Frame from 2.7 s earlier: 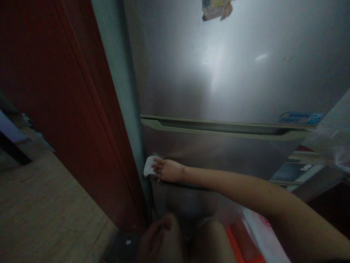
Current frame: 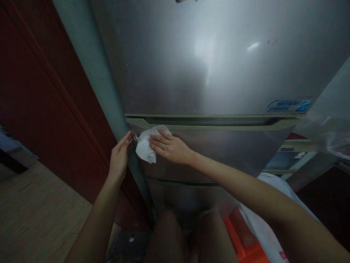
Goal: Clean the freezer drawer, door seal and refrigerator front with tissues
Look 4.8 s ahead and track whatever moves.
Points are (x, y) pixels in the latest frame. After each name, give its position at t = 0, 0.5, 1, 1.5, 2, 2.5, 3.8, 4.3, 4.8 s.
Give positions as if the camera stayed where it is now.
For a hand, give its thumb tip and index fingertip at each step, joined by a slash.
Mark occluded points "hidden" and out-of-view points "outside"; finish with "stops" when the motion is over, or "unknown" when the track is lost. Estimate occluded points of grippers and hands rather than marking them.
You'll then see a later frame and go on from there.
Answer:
white tissue: (149, 144) (156, 148) (161, 152) (155, 138) (160, 144) (158, 149) (160, 148) (160, 135) (164, 173)

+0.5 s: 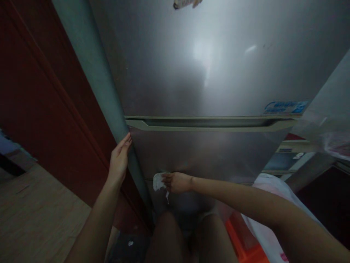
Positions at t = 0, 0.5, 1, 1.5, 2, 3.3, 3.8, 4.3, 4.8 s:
white tissue: (155, 150) (161, 154) (154, 140) (159, 146) (158, 151) (160, 149) (160, 137) (164, 174) (164, 152)

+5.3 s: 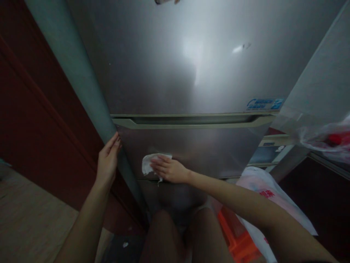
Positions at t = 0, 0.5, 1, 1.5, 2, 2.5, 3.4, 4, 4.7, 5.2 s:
white tissue: (154, 164) (153, 156) (148, 166) (159, 170) (165, 144) (174, 176) (176, 179) (184, 132) (182, 168) (184, 153)
right hand: (159, 174)/(154, 171) (160, 167)/(155, 162) (151, 172)/(146, 166) (167, 179)/(162, 175) (168, 155)/(160, 149) (179, 185)/(173, 181) (179, 186)/(173, 182) (189, 145)/(178, 139) (188, 177)/(180, 172) (190, 158)/(180, 152)

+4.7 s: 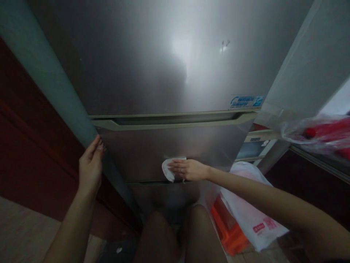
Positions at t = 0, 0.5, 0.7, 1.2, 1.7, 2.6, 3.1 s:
white tissue: (172, 168) (172, 153) (173, 175) (182, 142) (184, 177) (188, 155) (194, 168)
right hand: (178, 177)/(170, 172) (178, 158)/(168, 152) (180, 182)/(172, 178) (189, 152)/(179, 149) (190, 184)/(182, 180) (195, 164)/(185, 160) (199, 175)/(191, 171)

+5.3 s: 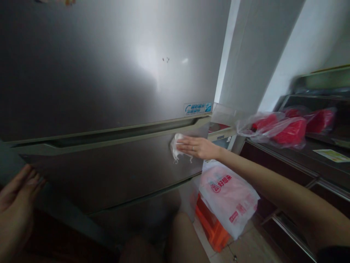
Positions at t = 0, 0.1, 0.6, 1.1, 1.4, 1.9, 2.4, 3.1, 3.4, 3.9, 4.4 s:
white tissue: (177, 146) (181, 136) (183, 179) (192, 135) (190, 162) (210, 159) (209, 131) (202, 169) (203, 161) (207, 137) (203, 168)
right hand: (187, 154)/(177, 152) (189, 147)/(178, 145) (190, 186)/(183, 185) (200, 144)/(189, 139) (195, 171)/(187, 164) (210, 175)/(208, 164) (199, 137)/(205, 125) (196, 173)/(201, 165) (195, 161)/(202, 154) (198, 145)/(203, 133) (196, 173)/(200, 164)

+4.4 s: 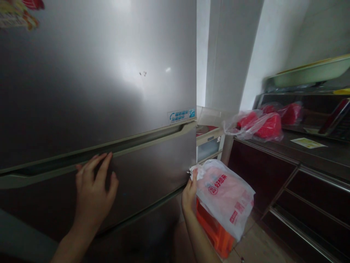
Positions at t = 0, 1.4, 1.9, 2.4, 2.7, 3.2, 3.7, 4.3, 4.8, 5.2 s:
white tissue: (196, 172) (198, 154) (193, 154) (191, 178) (192, 195) (177, 224) (178, 215) (204, 121) (194, 132) (196, 155)
left hand: (115, 171)/(112, 152) (118, 171)/(111, 152) (118, 172)/(112, 153) (117, 172)/(109, 152) (115, 173)/(110, 153) (173, 206)/(177, 199) (174, 212)/(177, 212) (200, 136)/(206, 132) (195, 142)/(200, 134) (196, 162)/(199, 157)
right hand: (190, 178)/(194, 168) (193, 160)/(196, 149) (188, 165)/(187, 152) (189, 188)/(188, 175) (200, 191)/(199, 186) (172, 208)/(169, 214) (177, 209)/(175, 214) (213, 204)/(205, 208) (207, 193)/(199, 198) (207, 192)/(200, 194)

